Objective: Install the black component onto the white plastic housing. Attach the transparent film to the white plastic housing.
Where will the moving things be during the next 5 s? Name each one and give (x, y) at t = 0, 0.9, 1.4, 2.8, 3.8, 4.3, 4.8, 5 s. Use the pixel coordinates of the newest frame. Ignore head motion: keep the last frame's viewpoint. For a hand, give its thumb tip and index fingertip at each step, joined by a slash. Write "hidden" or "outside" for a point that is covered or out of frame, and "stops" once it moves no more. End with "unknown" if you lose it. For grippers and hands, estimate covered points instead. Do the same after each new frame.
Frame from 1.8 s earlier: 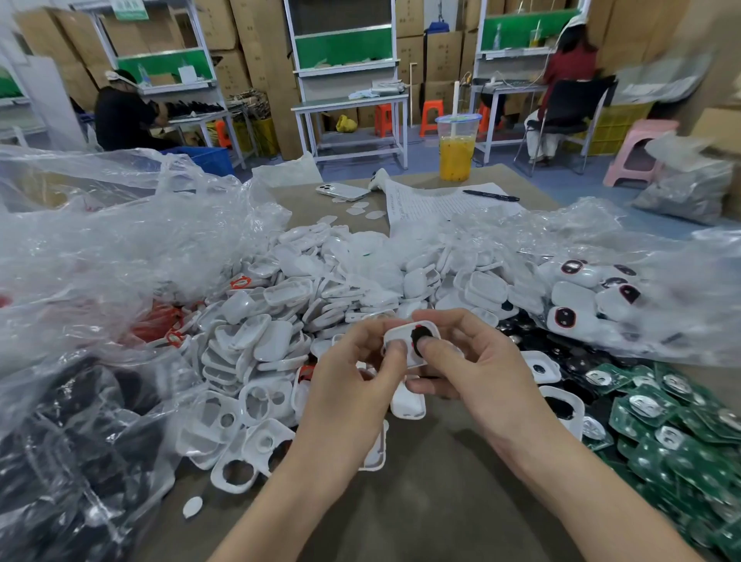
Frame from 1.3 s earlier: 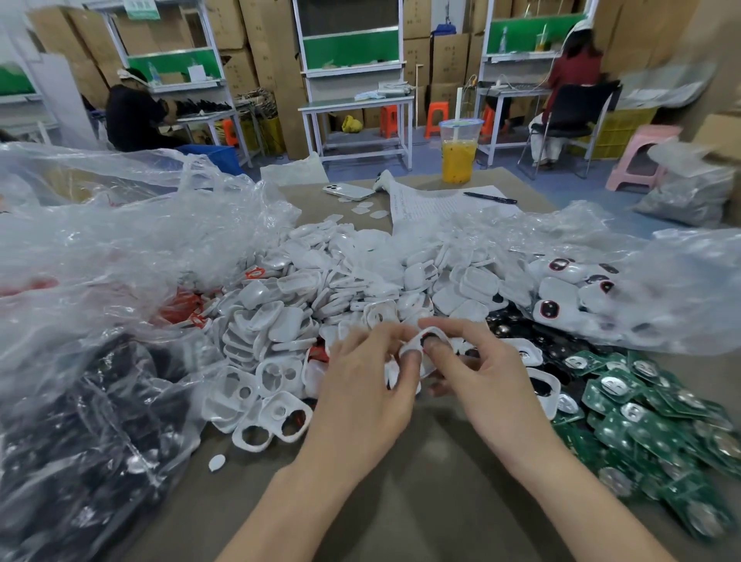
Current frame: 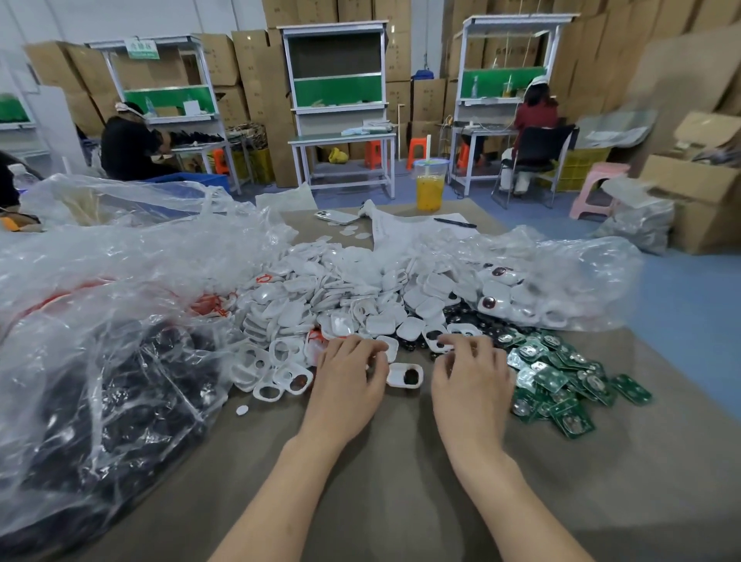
translucent film piece: hidden hidden hidden (401, 286) (372, 295) (376, 296) (378, 305) (378, 304)
left hand: (380, 352)/(386, 344) (350, 348)/(356, 333) (321, 308)/(323, 302) (341, 296)/(341, 288) (364, 296)/(371, 305) (365, 300)/(374, 311) stops
right hand: (446, 359)/(446, 340) (439, 359)/(443, 339) (376, 262)/(368, 237) (410, 287)/(408, 275) (383, 300)/(373, 300) (392, 290)/(380, 299) (388, 296)/(379, 303) (385, 301)/(379, 303)

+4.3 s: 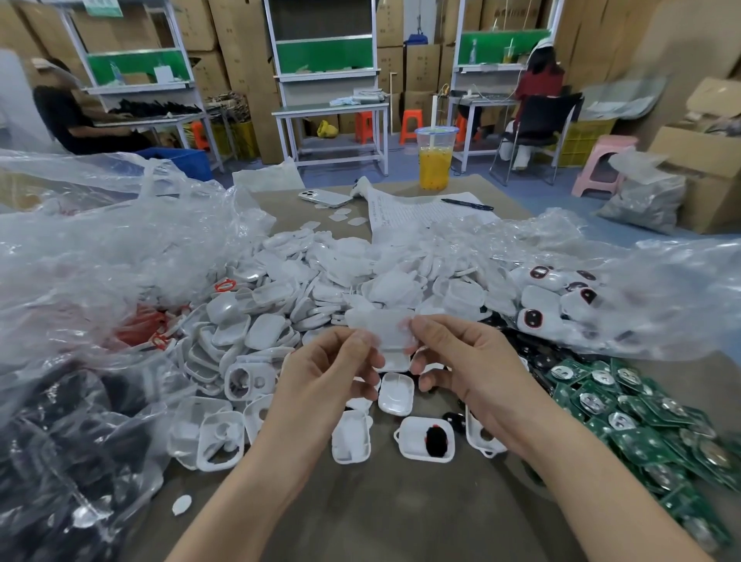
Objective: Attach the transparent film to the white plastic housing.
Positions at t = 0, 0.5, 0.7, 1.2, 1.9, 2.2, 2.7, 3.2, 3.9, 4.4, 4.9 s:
translucent film piece: (388, 328) (392, 342) (391, 341) (388, 339) (397, 349) (397, 341) (396, 348) stops
left hand: (370, 332)/(384, 351) (383, 340)/(393, 348) (378, 335)/(391, 352) (376, 336)/(372, 315) (381, 338)/(373, 312) (390, 350)/(389, 325) (394, 352)/(399, 327) (387, 356)/(398, 326) (373, 347)/(381, 339) (379, 345)/(388, 335) (377, 343)/(386, 334)
right hand: (414, 321)/(393, 330) (407, 332)/(391, 336) (403, 337)/(392, 337) (387, 358)/(388, 352) (404, 336)/(407, 350) (407, 332)/(402, 345) (405, 339)/(399, 349) (403, 340)/(397, 349) (413, 336)/(408, 352) (417, 331)/(417, 357) (415, 338)/(414, 356)

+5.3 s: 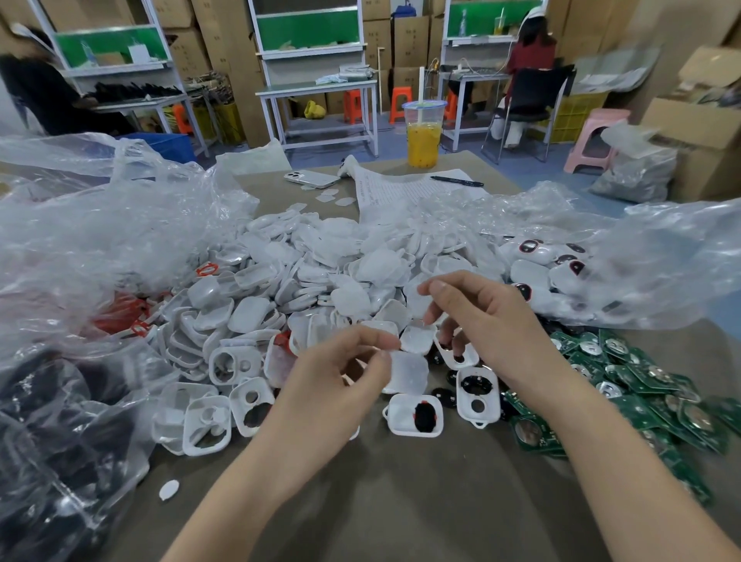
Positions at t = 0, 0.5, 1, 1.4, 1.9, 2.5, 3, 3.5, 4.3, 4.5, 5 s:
translucent film piece: (405, 372) (414, 405) (420, 411) (422, 415) (424, 416) (416, 413) stops
left hand: (386, 356)/(403, 342) (398, 386)/(414, 379) (403, 388)/(419, 386) (410, 396)/(417, 402) (419, 395)/(423, 394) (387, 395)/(404, 397) (373, 409)/(402, 426) (375, 398)/(400, 412) (375, 401)/(394, 418) (373, 398)/(398, 408) (380, 398)/(405, 406)
right hand: (433, 284)/(418, 292) (452, 405)/(444, 374) (437, 441)/(435, 398) (437, 444)/(434, 401) (435, 435)/(431, 424) (432, 437)/(434, 426) (429, 435)/(430, 422) (428, 434)/(430, 422) (428, 431)/(427, 421) (428, 431)/(427, 420) (426, 427)/(421, 408)

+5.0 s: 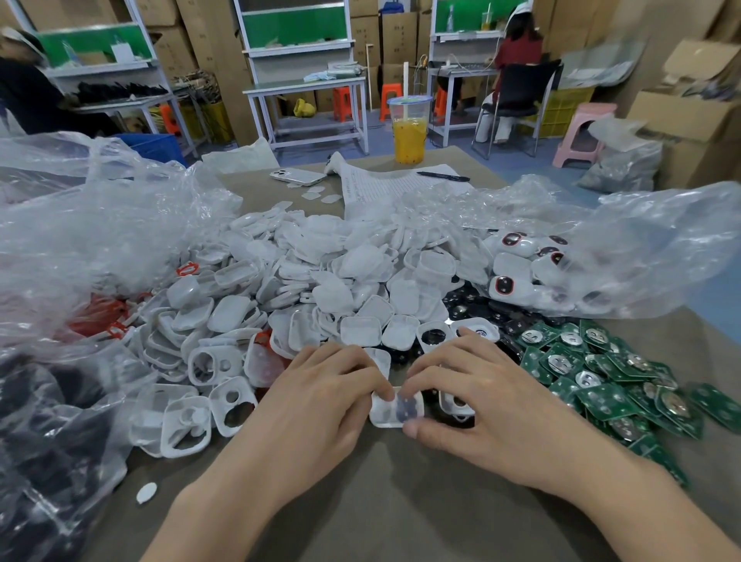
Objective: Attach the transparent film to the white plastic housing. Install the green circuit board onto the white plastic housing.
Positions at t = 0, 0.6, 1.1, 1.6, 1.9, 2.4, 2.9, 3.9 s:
left hand: (361, 393)/(385, 400) (350, 377)/(378, 367) (371, 373)/(370, 364) (347, 364)/(349, 353) (348, 364)/(350, 355) (352, 349)/(352, 346) (351, 353)/(354, 351) (353, 353)/(355, 352)
right hand: (405, 420)/(401, 402) (492, 337)/(478, 325) (478, 338)/(477, 331) (481, 333)/(479, 323) (485, 326)/(481, 325) (498, 308)/(498, 329) (506, 302)/(507, 326) (527, 314)/(533, 352)

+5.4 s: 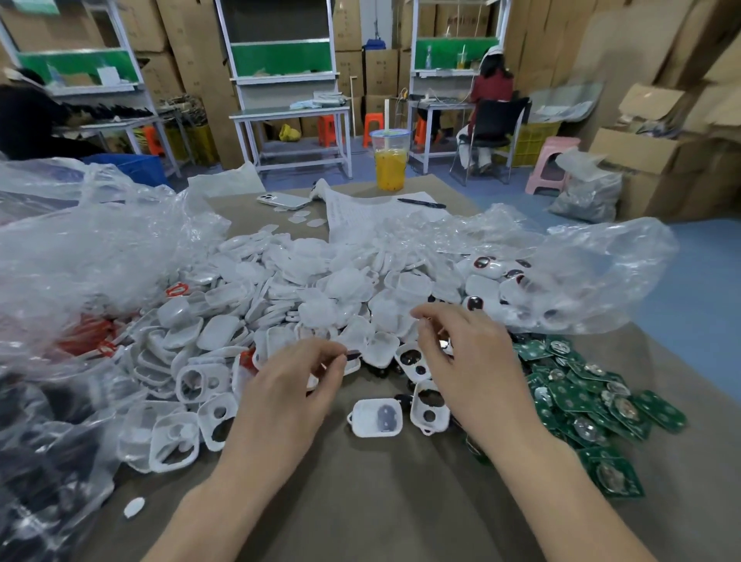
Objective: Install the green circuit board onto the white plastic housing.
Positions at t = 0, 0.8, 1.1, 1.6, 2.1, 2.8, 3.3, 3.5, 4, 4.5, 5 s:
green circuit board: hidden hidden hidden (390, 341) (349, 328) (358, 330) (354, 331) (357, 328) (357, 328) (352, 337) (359, 349)
left hand: (343, 363)/(350, 362) (338, 364)/(350, 354) (335, 359)/(351, 350) (390, 382)/(378, 351) (343, 339)/(354, 336) (343, 339)/(348, 333) (343, 341)/(344, 319) (341, 344)/(344, 314) (340, 346)/(345, 312) (345, 339)/(337, 321) (348, 366)/(347, 348)
right hand: (420, 325)/(411, 318) (516, 377)/(490, 348) (521, 338)/(492, 311) (374, 305)/(368, 278) (362, 334)/(352, 307) (370, 333)/(364, 320) (370, 341)/(369, 338) (370, 332)/(375, 312) (370, 337)/(373, 325) (360, 347)/(365, 341) (372, 336)/(365, 346)

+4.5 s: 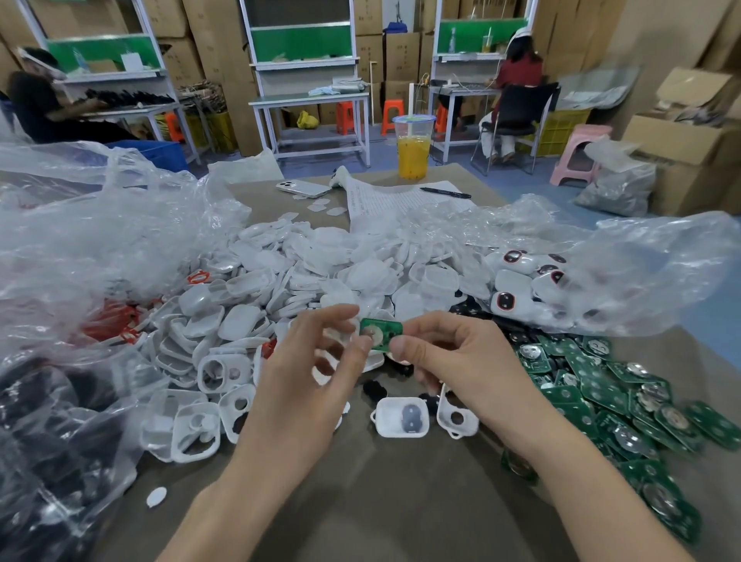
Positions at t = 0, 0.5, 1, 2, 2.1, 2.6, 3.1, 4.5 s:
green circuit board: (380, 334) (385, 346) (395, 406) (406, 412) (406, 412) (408, 414) (410, 412) (403, 415)
left hand: (373, 337)/(364, 316) (374, 364)/(373, 344) (390, 425)/(397, 410) (404, 425)/(413, 416) (405, 427)/(413, 414) (401, 421)/(412, 412) (402, 421)/(410, 415) (401, 420)/(403, 406)
right hand: (387, 344)/(393, 338) (400, 334)/(392, 343) (418, 450)/(416, 384) (416, 438)/(404, 388) (414, 439)/(404, 388) (415, 440)/(406, 389) (415, 440)/(405, 393) (414, 435)/(409, 412)

